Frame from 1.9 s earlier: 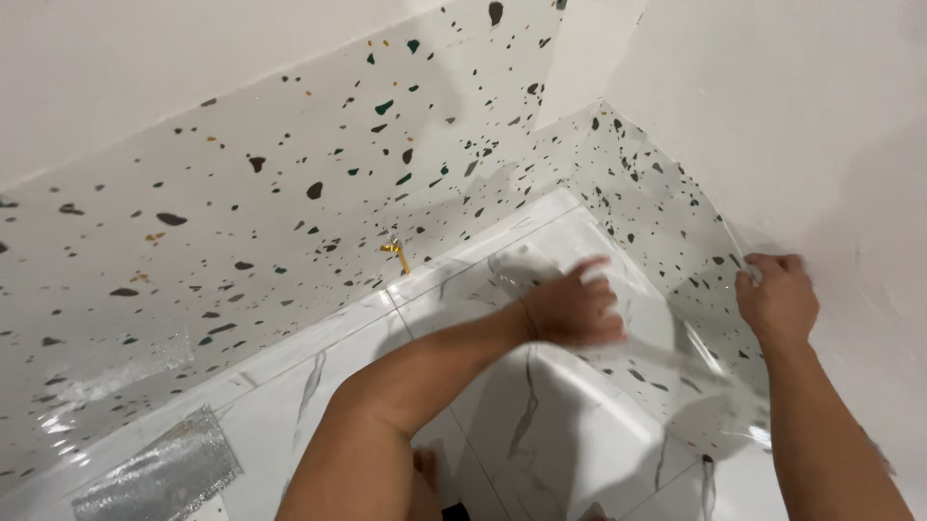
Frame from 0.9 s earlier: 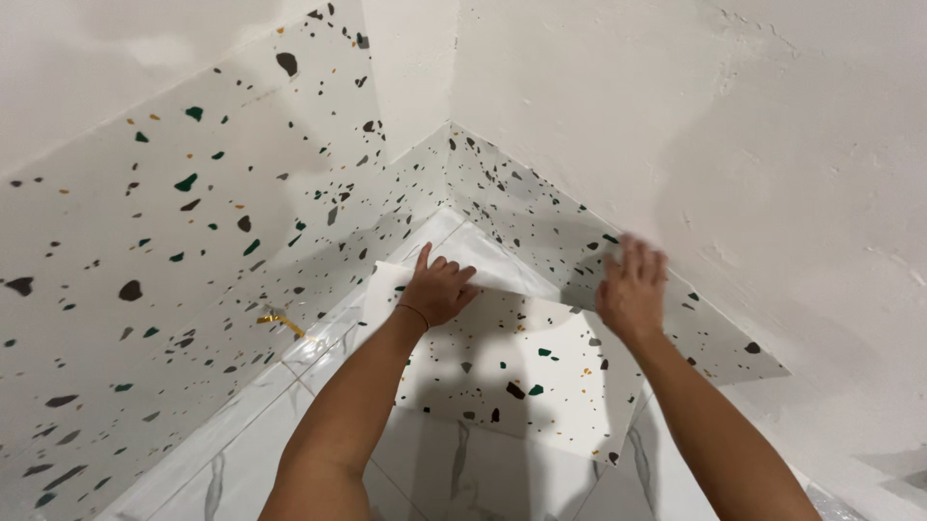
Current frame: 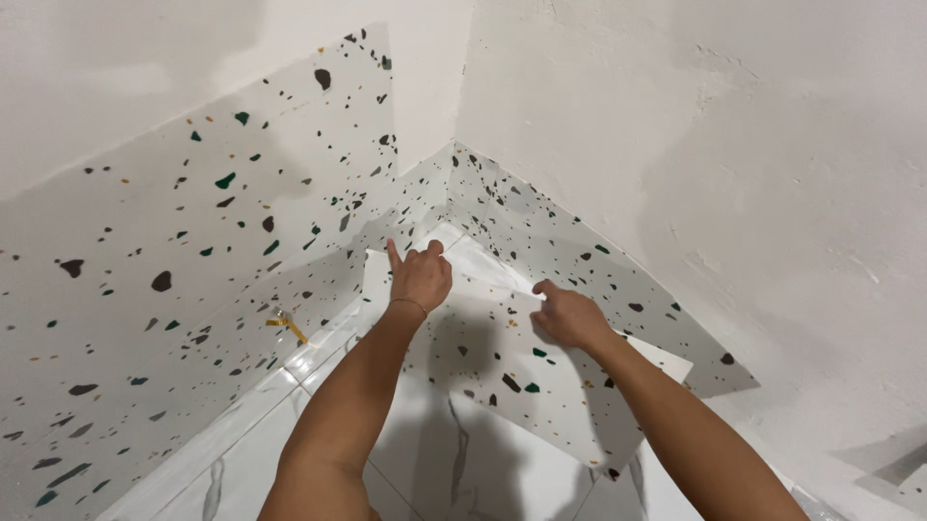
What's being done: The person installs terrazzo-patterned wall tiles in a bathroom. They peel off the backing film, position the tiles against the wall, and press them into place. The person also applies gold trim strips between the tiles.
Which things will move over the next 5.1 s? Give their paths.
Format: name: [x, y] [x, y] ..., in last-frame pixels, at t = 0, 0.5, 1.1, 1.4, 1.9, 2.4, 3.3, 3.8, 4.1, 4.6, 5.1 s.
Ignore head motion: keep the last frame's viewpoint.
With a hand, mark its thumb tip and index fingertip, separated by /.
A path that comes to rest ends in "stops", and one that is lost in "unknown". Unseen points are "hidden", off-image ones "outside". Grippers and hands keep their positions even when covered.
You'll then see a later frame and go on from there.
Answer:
terrazzo wall tile: [514, 355] [516, 340] [501, 350] [528, 355] [560, 308] [567, 316] [546, 306] [530, 306] [516, 332] [485, 339] [481, 325]
left hand: [442, 263]/[438, 259] [451, 273]/[450, 252] [424, 254]/[409, 240] [438, 254]/[423, 238] [455, 246]/[429, 209] [409, 296]/[423, 275] [423, 278]/[407, 243] [406, 267]/[406, 265] [395, 286]/[392, 296] [377, 280]/[371, 269] [373, 272]/[369, 264]
right hand: [537, 317]/[540, 295] [549, 315]/[549, 300] [541, 323]/[539, 315] [552, 324]/[555, 327] [592, 300]/[595, 298] [638, 296]/[634, 291] [616, 323]/[624, 320] [608, 310]/[610, 314] [604, 291]/[602, 290] [588, 316]/[595, 304] [575, 320]/[581, 313]

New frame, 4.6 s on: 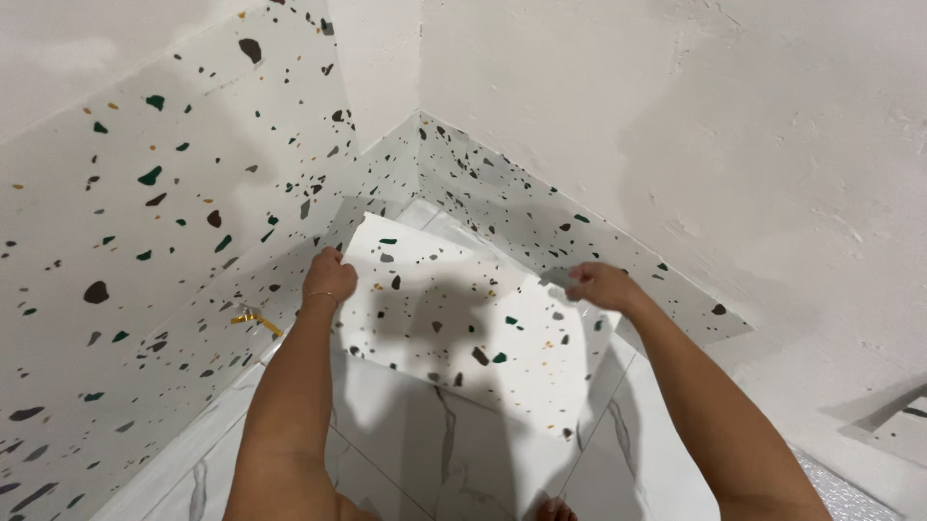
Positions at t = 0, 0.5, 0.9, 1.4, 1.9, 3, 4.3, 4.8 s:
terrazzo wall tile: [463, 321] [458, 308] [463, 327] [471, 327] [485, 323] [494, 334] [599, 338] [808, 385]
silver foil-backed tile piece: [843, 496] [843, 496] [843, 496] [843, 496] [843, 496] [843, 496] [843, 496] outside
left hand: [345, 269]/[339, 257] [341, 260]/[336, 252] [341, 275]/[319, 237] [341, 288]/[331, 261] [374, 280]/[367, 259] [405, 254]/[409, 253] [540, 241]/[530, 254] [800, 291]/[788, 300]
right hand: [567, 292]/[574, 278] [554, 296]/[560, 288] [555, 303]/[564, 303] [554, 301]/[564, 300] [579, 308]/[589, 289] [656, 313]/[651, 310] [787, 451]/[793, 448] outside

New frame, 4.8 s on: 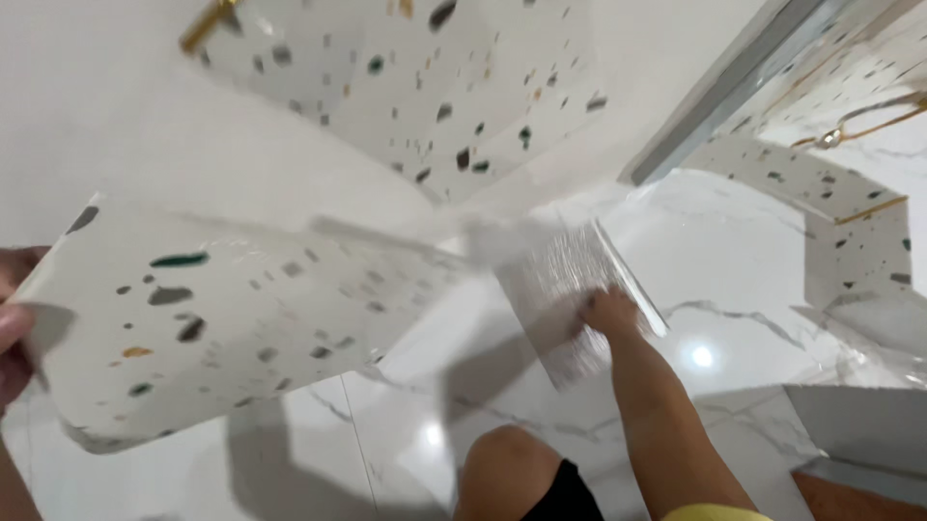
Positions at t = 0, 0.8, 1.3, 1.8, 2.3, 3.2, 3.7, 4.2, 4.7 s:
terrazzo wall tile: [246, 318] [377, 336] [346, 342] [410, 262] [438, 243] [449, 225] [427, 249] [337, 256] [389, 248]
terrazzo tile with gold trim: [420, 80] [420, 80] [420, 80] [420, 80] [420, 80] [420, 80] [433, 91] [544, 285] hidden
silver foil-backed tile piece: [579, 297] [607, 349] [598, 364] stops
left hand: [67, 302]/[80, 314] [255, 281]/[251, 284] [171, 312]/[171, 313] [258, 323]/[265, 309] [283, 293]/[276, 282] [302, 262]/[306, 257] [300, 264]/[299, 260] [247, 274]/[250, 273] [236, 294]/[238, 291]
right hand: [585, 312]/[596, 297] [625, 306]/[638, 293] [413, 285]/[415, 256] [433, 218]/[431, 208] [473, 210]/[473, 199] [523, 160]/[542, 157] [596, 168]/[593, 169] [710, 311]/[710, 309] outside

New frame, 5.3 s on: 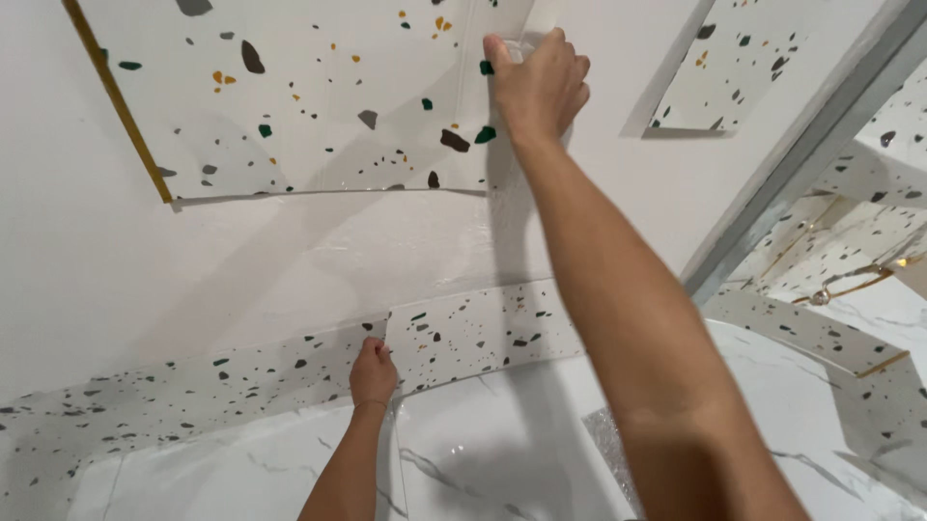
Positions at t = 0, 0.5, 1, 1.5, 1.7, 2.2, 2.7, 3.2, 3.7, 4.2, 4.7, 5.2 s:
terrazzo wall tile: [492, 330] [492, 317] [497, 318] [493, 315] [491, 315] [492, 314] [492, 316] [501, 312] [503, 314] [504, 314] [493, 324] [493, 319]
terrazzo tile with gold trim: [304, 87] [428, 180] [428, 180] [428, 180] [428, 180] [428, 180] [428, 180] hidden hidden hidden hidden hidden
left hand: [386, 343]/[385, 345] [384, 350]/[381, 348] [403, 344]/[402, 346] [401, 338]/[401, 341] [401, 336]/[399, 340] [401, 336]/[399, 339] [401, 338]/[398, 341] [373, 337]/[366, 330] [386, 334]/[389, 324] [363, 377]/[365, 374] [382, 359]/[391, 342] [386, 325]/[386, 322]
right hand: [487, 50]/[537, 55] [497, 229]/[500, 229] [491, 297]/[495, 293] [490, 292]/[494, 292] [490, 291]/[492, 291] [489, 292]/[495, 292] [489, 291]/[494, 291] [504, 293]/[504, 291] [508, 291]/[511, 291] [507, 290]/[511, 290] [492, 297]/[495, 296] [491, 295]/[494, 292]

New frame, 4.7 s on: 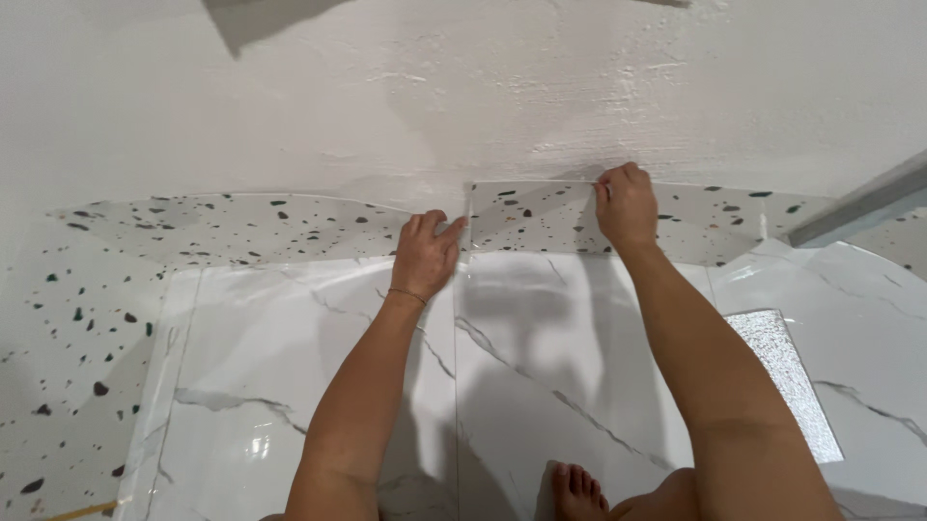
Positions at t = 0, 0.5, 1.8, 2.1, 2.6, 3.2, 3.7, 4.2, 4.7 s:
left hand: [451, 239]/[464, 221] [459, 199]/[460, 194] [464, 196]/[466, 180] [464, 193]/[466, 184] [466, 187]/[464, 181] [466, 183]/[465, 181] [471, 177]/[462, 176] [471, 212]/[469, 213] [457, 222]/[456, 230]

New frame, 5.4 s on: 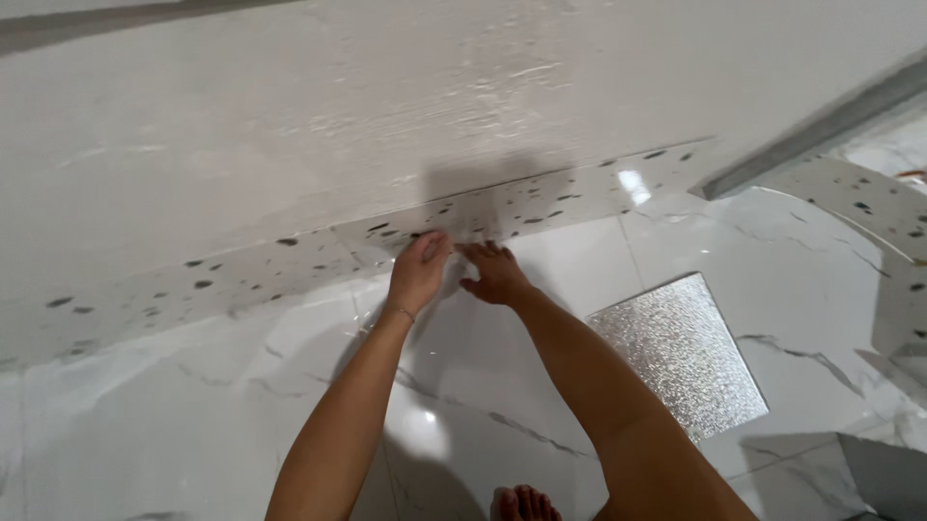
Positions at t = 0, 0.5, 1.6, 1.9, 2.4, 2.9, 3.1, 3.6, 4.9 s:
terrazzo tile with gold trim: hidden hidden hidden hidden hidden outside outside [1, 446] outside
left hand: [441, 240]/[438, 244] [548, 227]/[543, 214] [329, 247]/[331, 223] outside outside outside outside outside outside
right hand: [464, 285]/[459, 246] [570, 218]/[567, 214] [451, 215]/[448, 208] [453, 86]/[481, 47] [346, 134]/[334, 164] [298, 218]/[276, 216] [148, 363]/[159, 329] [109, 357]/[134, 323] outside

